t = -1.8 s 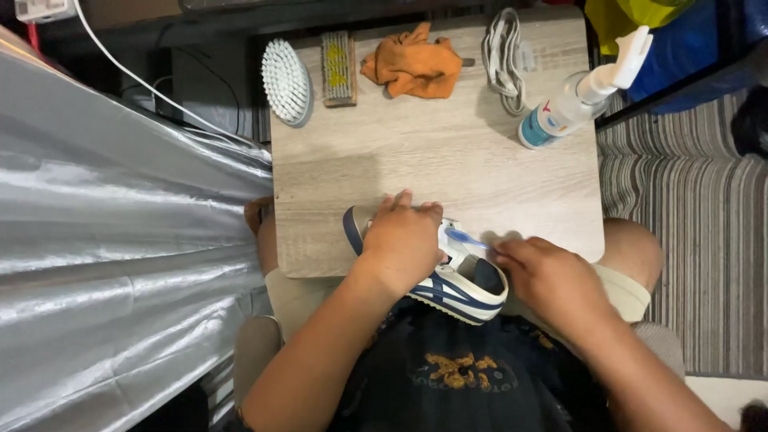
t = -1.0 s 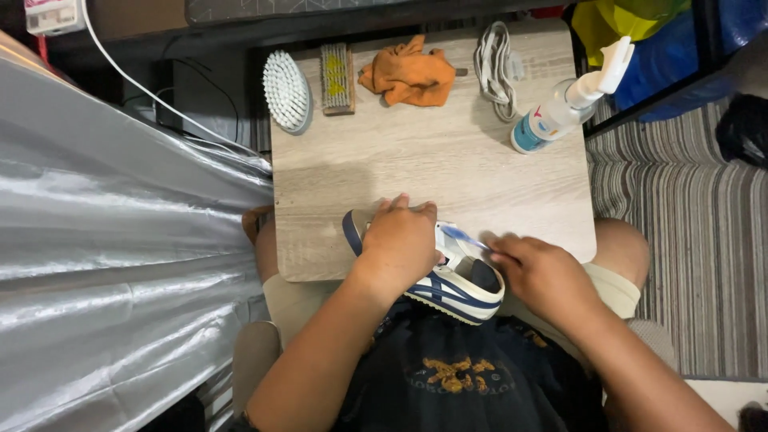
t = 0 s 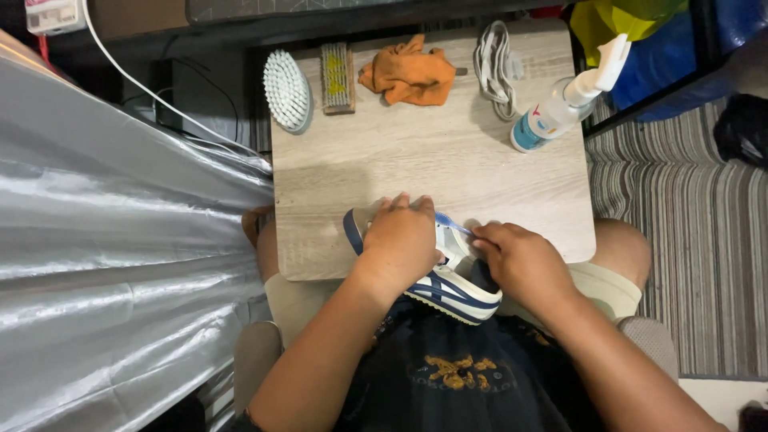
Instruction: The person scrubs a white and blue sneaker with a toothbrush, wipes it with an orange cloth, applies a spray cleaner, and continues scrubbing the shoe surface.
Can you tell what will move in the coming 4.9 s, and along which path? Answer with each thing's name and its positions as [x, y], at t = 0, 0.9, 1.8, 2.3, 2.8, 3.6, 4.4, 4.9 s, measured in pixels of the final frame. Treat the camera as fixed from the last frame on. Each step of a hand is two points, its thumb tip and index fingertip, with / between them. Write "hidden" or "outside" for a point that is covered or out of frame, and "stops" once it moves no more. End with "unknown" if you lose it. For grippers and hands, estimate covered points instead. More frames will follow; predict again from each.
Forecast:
white and blue sneaker: [437, 280] [437, 281] [439, 279] [430, 273] [427, 265] stops
blue toothbrush: [478, 239] [495, 263] [491, 256] [506, 240] [496, 218] [486, 227] [491, 211] [495, 202]
left hand: [434, 252]/[425, 205] [435, 252]/[423, 203] [439, 250]/[420, 197] [425, 223]/[426, 217] [411, 211]/[417, 214] stops
right hand: [473, 243]/[471, 233] [493, 270]/[491, 258] [493, 260]/[483, 245] [521, 246]/[511, 234] [497, 200]/[510, 214] [479, 207]/[492, 225] [486, 197]/[500, 217] [498, 184]/[510, 205]

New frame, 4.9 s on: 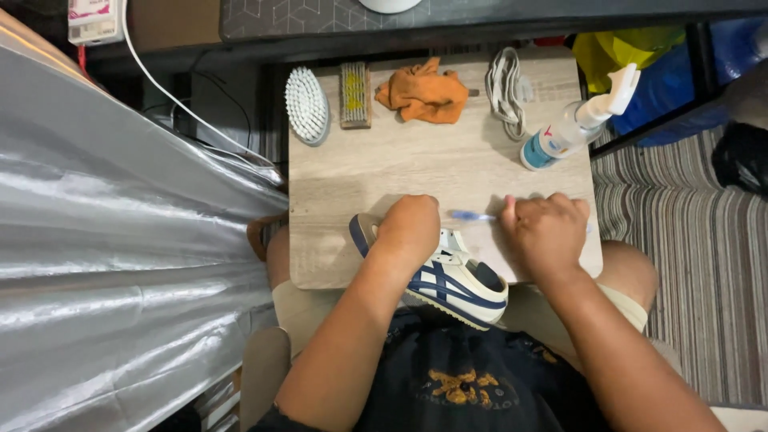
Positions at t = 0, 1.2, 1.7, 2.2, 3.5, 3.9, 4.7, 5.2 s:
blue toothbrush: [506, 218] [530, 204] [517, 202] [519, 205] [519, 205] [519, 205] [521, 209] [495, 246]
clear spray bottle with blue label: [566, 131] [566, 131] [566, 131] [568, 180] [559, 226] [568, 117] [572, 124] [572, 124]
right hand: [509, 201]/[519, 222] [530, 194]/[546, 209] [522, 200]/[551, 189] [552, 173]/[584, 95] [535, 214]/[535, 174] [567, 104]/[588, 73] [534, 219]/[535, 205] [499, 249]/[486, 242]

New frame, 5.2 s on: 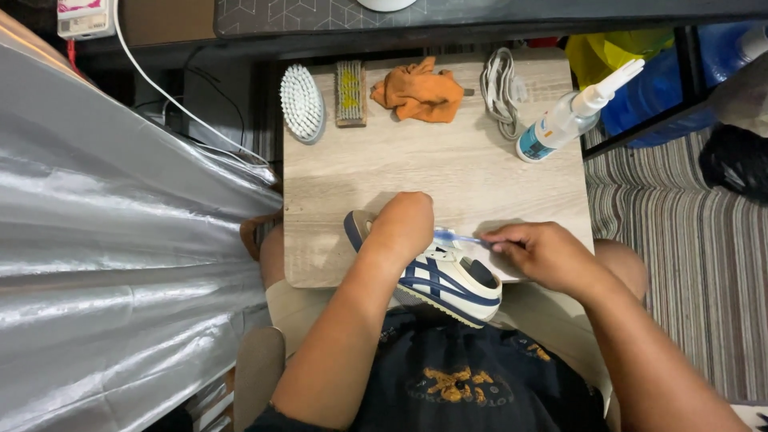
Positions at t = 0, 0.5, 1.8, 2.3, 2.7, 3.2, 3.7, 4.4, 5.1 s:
blue toothbrush: [490, 242] [490, 243] [483, 245] [484, 240] [481, 249] [482, 250] [484, 248] [488, 246] [460, 233]
left hand: [418, 220]/[419, 225] [419, 222]/[419, 228] [419, 221]/[415, 228] [417, 223]/[417, 228] [419, 223]/[419, 230] [424, 220]/[421, 228] [403, 244]/[404, 238] [402, 234]/[393, 252] [406, 234]/[402, 235]
right hand: [494, 247]/[481, 239] [497, 250]/[487, 242] [485, 247]/[475, 241] [484, 244]/[475, 239] [479, 250]/[472, 244] [483, 252]/[474, 248] [496, 259]/[489, 253] [500, 259]/[500, 258] [456, 238]/[462, 240]

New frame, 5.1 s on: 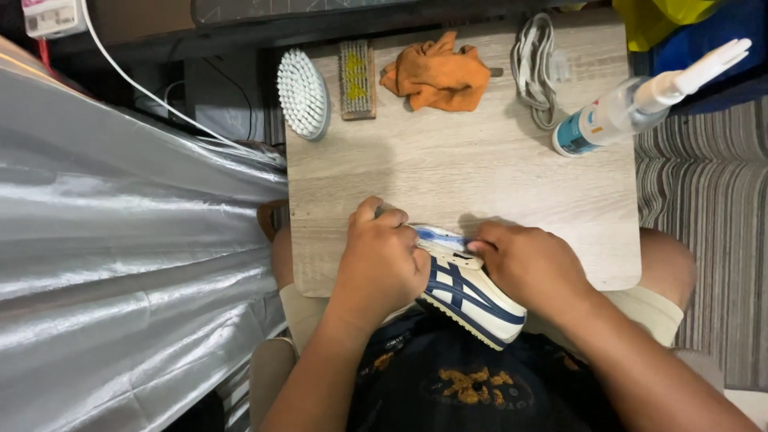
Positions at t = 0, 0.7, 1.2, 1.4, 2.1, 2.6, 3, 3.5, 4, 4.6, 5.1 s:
blue toothbrush: [479, 246] [502, 260] [491, 253] [523, 269] [481, 242] [479, 245] [505, 261] [514, 270] [526, 277] [523, 278] [529, 285]
right hand: [475, 245]/[482, 245] [509, 263]/[512, 263] [491, 254]/[498, 255] [529, 274]/[535, 277] [480, 242]/[484, 242] [473, 246]/[477, 246] [510, 264]/[517, 268] [521, 273]/[535, 281] [533, 281]/[538, 283] [528, 284]/[535, 285] [536, 292]/[540, 286]

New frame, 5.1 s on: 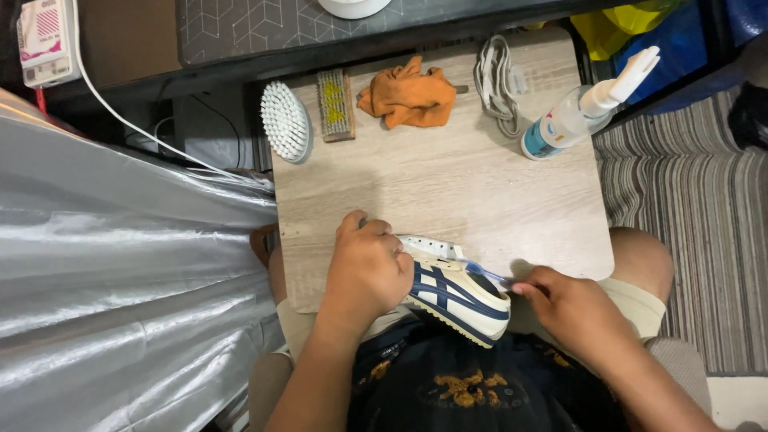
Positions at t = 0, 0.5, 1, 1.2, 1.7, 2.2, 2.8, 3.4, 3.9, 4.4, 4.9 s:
blue toothbrush: [512, 283] [509, 282] [511, 285] [491, 259] [482, 259] [506, 280] [478, 264] [477, 255] [476, 252] [499, 268] [516, 274]
left hand: [395, 250]/[394, 263] [395, 250]/[393, 265] [397, 249]/[395, 264] [401, 251]/[400, 252] [402, 250]/[400, 252] [403, 252]/[400, 253] [436, 289]/[448, 267] [427, 320]/[434, 272] [429, 315]/[435, 269] [424, 314]/[433, 270] [428, 295]/[432, 266]
right hand: [520, 289]/[524, 284] [517, 288]/[521, 283] [523, 292]/[527, 284] [499, 264]/[507, 270] [488, 265]/[494, 270] [487, 273]/[493, 279] [482, 269]/[488, 277] [481, 252]/[489, 265] [477, 250]/[481, 262] [502, 264]/[506, 273] [532, 278]/[534, 277]

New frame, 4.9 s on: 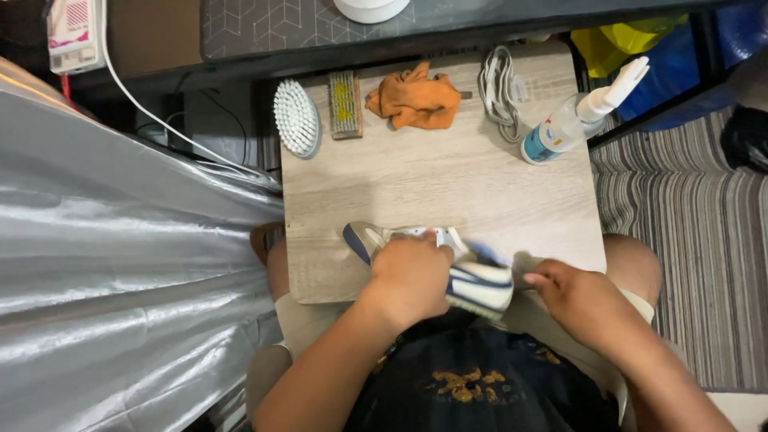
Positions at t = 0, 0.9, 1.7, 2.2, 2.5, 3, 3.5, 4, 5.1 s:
blue toothbrush: [518, 274] [480, 235] [505, 240] [490, 231] [498, 231] [486, 229] [503, 225] [508, 232] [508, 229]
right hand: [533, 277]/[535, 277] [481, 236]/[479, 235] [511, 246]/[507, 242] [497, 235]/[488, 237] [508, 232]/[502, 230] [495, 232]/[491, 230] [513, 229]/[508, 226] [522, 234]/[518, 231] [520, 227]/[516, 228]

